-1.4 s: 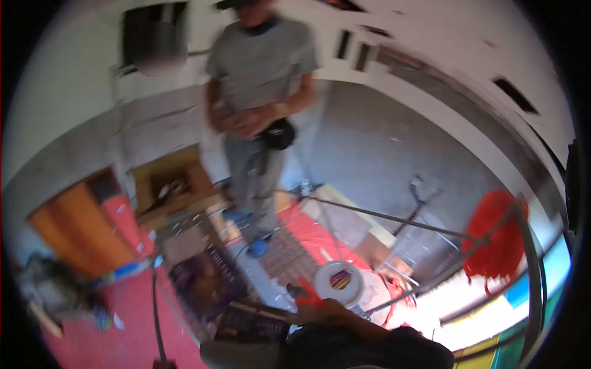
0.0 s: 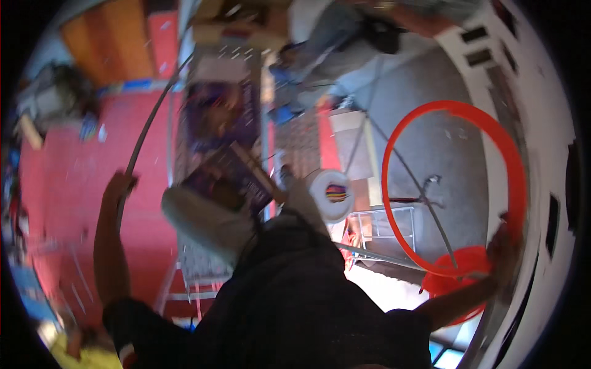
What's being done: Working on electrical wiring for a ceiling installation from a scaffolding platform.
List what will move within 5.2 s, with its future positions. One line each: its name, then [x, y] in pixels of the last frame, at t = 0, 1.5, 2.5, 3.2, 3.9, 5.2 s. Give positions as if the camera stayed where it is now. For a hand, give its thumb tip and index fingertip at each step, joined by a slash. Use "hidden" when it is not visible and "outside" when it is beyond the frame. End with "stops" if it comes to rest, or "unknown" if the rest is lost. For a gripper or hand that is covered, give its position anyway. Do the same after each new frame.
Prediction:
short coil of orange corrugated conduit: [452, 189] [201, 80] [195, 108] [205, 95] [205, 95] [221, 44]
left hand: [141, 168]/[137, 178] [116, 195]/[110, 204] [115, 199]/[111, 210] [116, 199]/[107, 206] [119, 169]/[109, 186] [132, 190]/[122, 195]
right hand: [500, 225]/[497, 217] [248, 83]/[242, 83] [226, 118]/[228, 121] [232, 167]/[232, 155] [259, 226]/[261, 223] [232, 58]/[236, 53]

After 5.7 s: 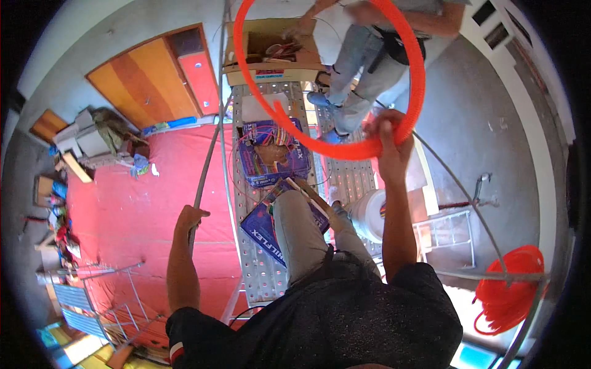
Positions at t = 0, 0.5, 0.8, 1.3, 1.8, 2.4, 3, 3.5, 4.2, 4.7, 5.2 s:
short coil of orange corrugated conduit: [329, 65] [433, 191] [442, 235] [431, 236] [389, 192] [370, 184] [340, 191] [336, 179] [396, 164] [404, 204] [427, 208]
left hand: [208, 212]/[198, 217] [200, 212]/[191, 218] [198, 206]/[189, 211] [197, 205]/[184, 206] [364, 231]/[360, 217] [353, 209]/[351, 201] [343, 199]/[343, 195] [305, 199]/[305, 202] [334, 203]/[331, 198] [391, 245]/[381, 242] [203, 170]/[170, 159]
right hand: [385, 118]/[382, 111] [468, 228]/[465, 221] [462, 234]/[461, 228] [452, 225]/[449, 219] [404, 189]/[401, 178] [358, 208]/[358, 198] [345, 216]/[351, 203] [332, 239]/[333, 229] [399, 218]/[410, 216] [391, 217]/[394, 214] [421, 238]/[421, 238]

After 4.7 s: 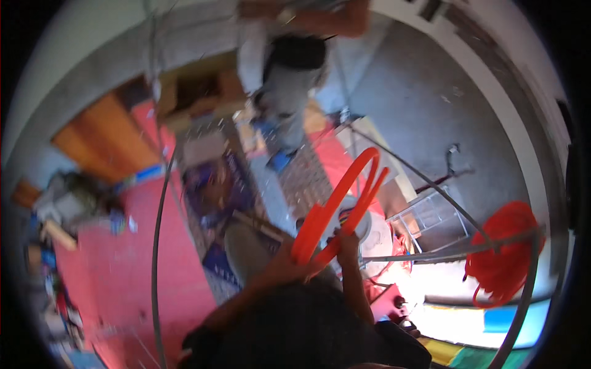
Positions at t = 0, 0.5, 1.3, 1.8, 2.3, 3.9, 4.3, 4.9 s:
short coil of orange corrugated conduit: [340, 212] [384, 203] [344, 225] [342, 229] [333, 237] [349, 211] [439, 181] [401, 142]
left hand: [321, 262]/[313, 261] [144, 228]/[117, 223] [137, 279]/[131, 277] [143, 273]/[133, 285] [145, 266]/[136, 280] [156, 264]/[152, 274] [156, 259]/[150, 267] [318, 141]/[289, 101]
right hand: [337, 227]/[341, 223] [387, 234]/[387, 235] [353, 244]/[356, 245] [355, 249]/[358, 251] [346, 262]/[343, 261] [367, 208]/[362, 197] [448, 186]/[451, 177] [526, 179]/[523, 161]

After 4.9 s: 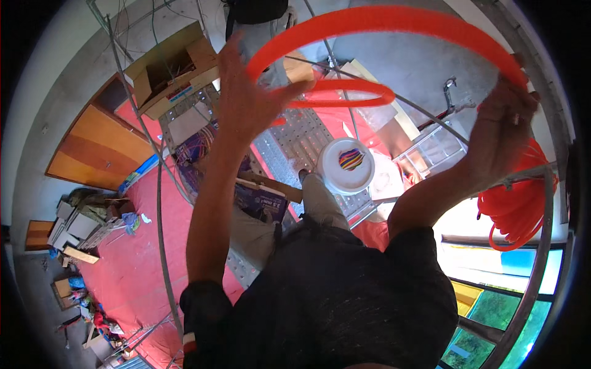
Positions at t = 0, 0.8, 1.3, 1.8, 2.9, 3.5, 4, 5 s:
short coil of orange corrugated conduit: [383, 60] [370, 119] [360, 247] [336, 339] [323, 306] [316, 296] [318, 300] [324, 285]
left hand: [296, 76]/[258, 43] [316, 112]/[285, 108] unknown
right hand: [534, 105]/[527, 82] [413, 83]/[422, 55] unknown

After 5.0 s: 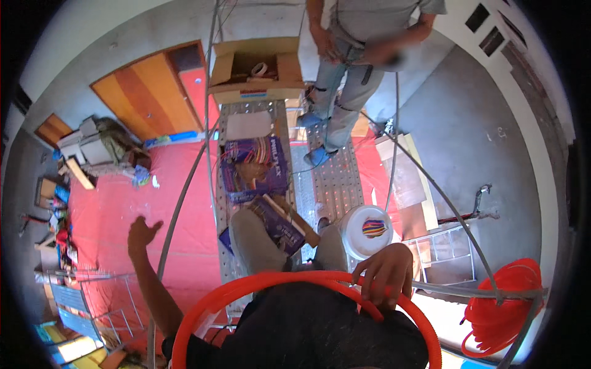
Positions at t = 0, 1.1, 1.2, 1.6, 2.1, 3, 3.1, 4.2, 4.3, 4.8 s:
short coil of orange corrugated conduit: [305, 327] [310, 340] stops
purple Philflex box of green wire: [268, 228] [268, 228] [268, 228] [268, 228] [268, 228] [268, 228] [268, 228] [259, 239] stops
green electrical wire: [303, 171] [323, 167] [323, 168] [323, 165] [326, 208] [267, 229] [271, 226] [296, 224] [282, 235] [273, 244]
left hand: [161, 221]/[141, 215] [185, 222]/[183, 229] [186, 221]/[184, 228] [186, 222]/[184, 228] [186, 215]/[183, 224] [175, 222]/[166, 232] [177, 219]/[161, 222] [278, 243]/[272, 241] [262, 234]/[258, 229] [254, 255]/[249, 253]
right hand: [411, 298]/[393, 301] [337, 142]/[328, 143] [340, 143]/[332, 143] [342, 139]/[334, 139] [343, 197]/[334, 203] [273, 215]/[270, 216] [278, 218]/[276, 218] [302, 212]/[295, 214] [287, 228]/[287, 227] [292, 235]/[283, 238]

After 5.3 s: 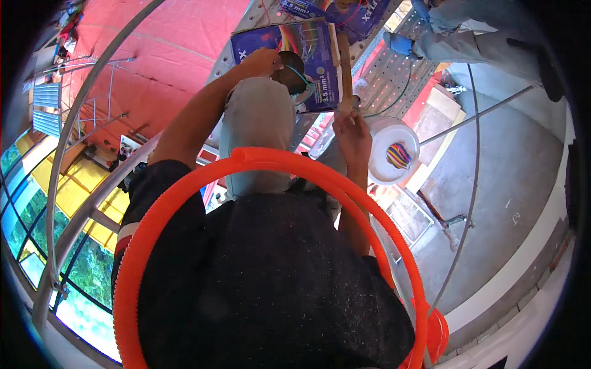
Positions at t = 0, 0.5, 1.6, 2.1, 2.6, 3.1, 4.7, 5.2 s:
green electrical wire: [337, 104] [335, 119] [305, 86] [304, 93] [287, 89] hidden hidden hidden
cut green wire with tape label: hidden hidden hidden hidden [484, 54] [484, 54] [498, 98] [501, 121]
left hand: [283, 62]/[277, 59] [280, 63]/[277, 54] [276, 87]/[282, 83] [274, 74]/[275, 69] [268, 100]/[270, 99] [251, 70]/[250, 61] [151, 4]/[141, 11] outside/[159, 13]
right hand: [368, 116]/[353, 111] [343, 122]/[340, 118] [310, 88]/[313, 87] [307, 116]/[308, 110] [289, 81]/[295, 81] [488, 83]/[476, 60] [498, 78]/[493, 90] [497, 129]/[474, 134]

